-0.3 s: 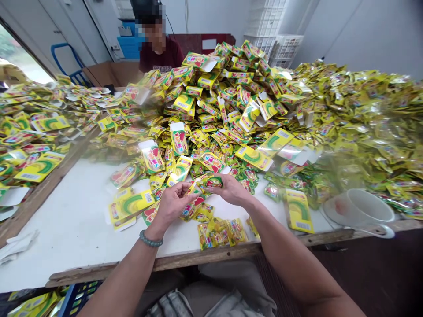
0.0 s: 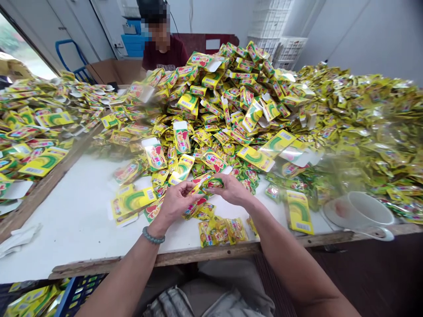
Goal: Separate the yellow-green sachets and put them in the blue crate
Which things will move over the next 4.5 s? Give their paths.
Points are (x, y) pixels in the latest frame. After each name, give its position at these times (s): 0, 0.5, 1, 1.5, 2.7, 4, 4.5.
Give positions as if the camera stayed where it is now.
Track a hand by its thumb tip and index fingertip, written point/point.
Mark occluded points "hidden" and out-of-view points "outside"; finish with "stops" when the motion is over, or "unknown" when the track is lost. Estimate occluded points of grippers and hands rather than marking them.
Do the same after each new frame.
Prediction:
yellow-green candy box: (196, 194) (194, 196) (195, 197) (195, 197) (122, 181) hidden hidden
bunch of green sachets: (213, 184) (206, 183) (205, 183) hidden hidden hidden hidden
bunch of yellow and green sachets: hidden hidden hidden hidden (204, 209) (199, 185) (197, 188)
left hand: (204, 194)/(199, 190) (205, 195)/(205, 181) (205, 195)/(204, 188) (204, 194)/(201, 189) (150, 181)/(145, 178) (197, 188)/(199, 182) (202, 189)/(200, 187)
right hand: (207, 190)/(204, 185) (202, 187)/(203, 185) (202, 185)/(203, 184) (201, 187)/(199, 193) (226, 178)/(229, 168) (203, 183)/(209, 182) (201, 184)/(204, 187)

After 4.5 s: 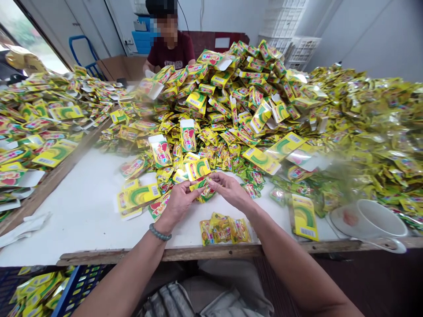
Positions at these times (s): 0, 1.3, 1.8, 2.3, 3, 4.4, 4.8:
yellow-green candy box: (198, 168) (204, 179) (194, 170) (203, 189) (204, 193) (203, 190) (202, 189)
bunch of yellow and green sachets: (202, 187) (217, 186) (200, 195) hidden hidden hidden hidden
left hand: (207, 188)/(204, 186) (199, 186)/(197, 171) (197, 173)/(197, 169) (207, 185)/(206, 180) (211, 190)/(211, 183) (208, 183)/(208, 178) (207, 183)/(208, 179)
right hand: (206, 183)/(208, 186) (214, 182)/(215, 182) (199, 200)/(196, 198) (223, 169)/(233, 177) (218, 173)/(227, 181) (212, 177)/(209, 181) (202, 192)/(203, 190)

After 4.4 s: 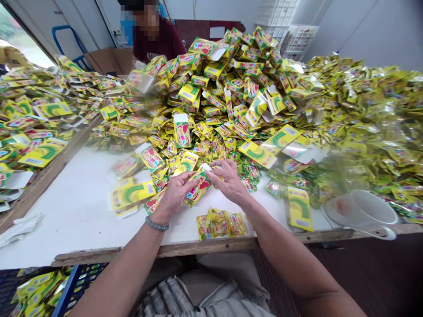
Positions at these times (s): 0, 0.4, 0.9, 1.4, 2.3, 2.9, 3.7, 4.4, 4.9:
yellow-green candy box: (198, 186) (197, 185) (164, 171) hidden hidden hidden hidden hidden hidden
yellow-green candy box: hidden hidden (204, 177) (204, 177) (206, 160) (191, 173) (200, 194) stops
small green sachet: hidden hidden (232, 186) hidden hidden (231, 184) (217, 174) (212, 177) hidden
left hand: (202, 179)/(203, 174) (202, 179)/(203, 174) (186, 168)/(180, 162) unknown
right hand: (206, 172)/(204, 177) (197, 188)/(198, 186) (222, 162)/(222, 167) (219, 187)/(221, 170) (222, 163)/(223, 152) (229, 190)/(230, 176) (214, 175)/(221, 171) (209, 173)/(218, 177) (220, 187)/(224, 177)

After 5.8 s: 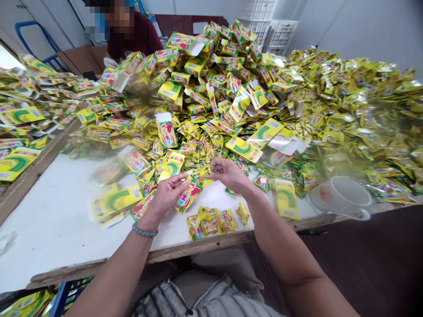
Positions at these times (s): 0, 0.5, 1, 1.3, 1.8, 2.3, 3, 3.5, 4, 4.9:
yellow-green candy box: (188, 195) (190, 193) (188, 192) (186, 191) (188, 187) (187, 193) (189, 184) hidden hidden hidden
small yellow sachet: (204, 178) (198, 175) (193, 174) hidden hidden hidden hidden hidden hidden hidden
left hand: (195, 183)/(192, 175) (196, 181)/(193, 175) (194, 179)/(193, 173) (190, 177)/(188, 171) (189, 176)/(187, 170) (192, 182)/(191, 175) (196, 186)/(194, 174) unknown
right hand: (202, 176)/(215, 173) (198, 176)/(204, 179) (197, 174)/(197, 176) (192, 179)/(194, 178) (193, 174)/(195, 170) (187, 190)/(190, 188) (190, 173)/(201, 183) (218, 153)/(216, 156) (207, 172)/(202, 169) (196, 173)/(200, 176)

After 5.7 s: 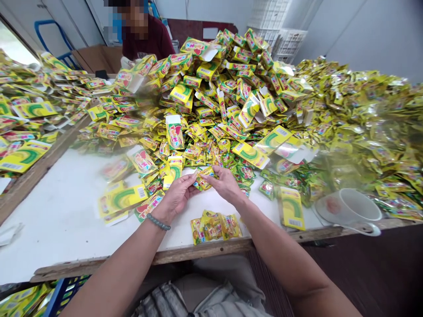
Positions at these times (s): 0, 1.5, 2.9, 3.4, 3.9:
yellow-green candy box: (173, 172) (173, 165) (196, 175) (195, 182) (194, 191)
bunch of yellow sachets: (204, 180) (204, 177) (212, 167) (217, 166) (209, 171)
left hand: (200, 175)/(200, 176) (186, 169)/(180, 171) (195, 175)/(188, 164) (194, 174)/(192, 169) (203, 183)/(200, 175)
right hand: (202, 173)/(207, 179) (199, 176)/(202, 174) (206, 169)/(207, 168) (211, 167)/(213, 164) (204, 174)/(203, 171)

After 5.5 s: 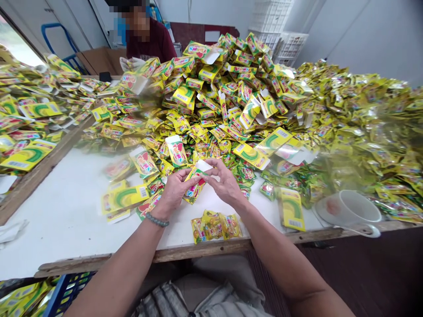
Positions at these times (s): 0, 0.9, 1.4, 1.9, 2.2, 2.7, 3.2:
yellow-green candy box: (196, 182) (181, 177) hidden hidden hidden hidden hidden
small green sachet: hidden (204, 197) (199, 197) (204, 190) (204, 189) (204, 185) (204, 179)
bunch of yellow sachets: (212, 225) (212, 225) (212, 225) (212, 225) (214, 227) (182, 189) (182, 183)
left hand: (202, 178)/(200, 172) (189, 169)/(185, 165) unknown
right hand: (202, 176)/(204, 164) (212, 175)/(217, 177) (198, 208)/(198, 191) (200, 191)/(203, 182) (202, 192)/(201, 183) (198, 184)/(204, 180) (198, 179)/(203, 170)

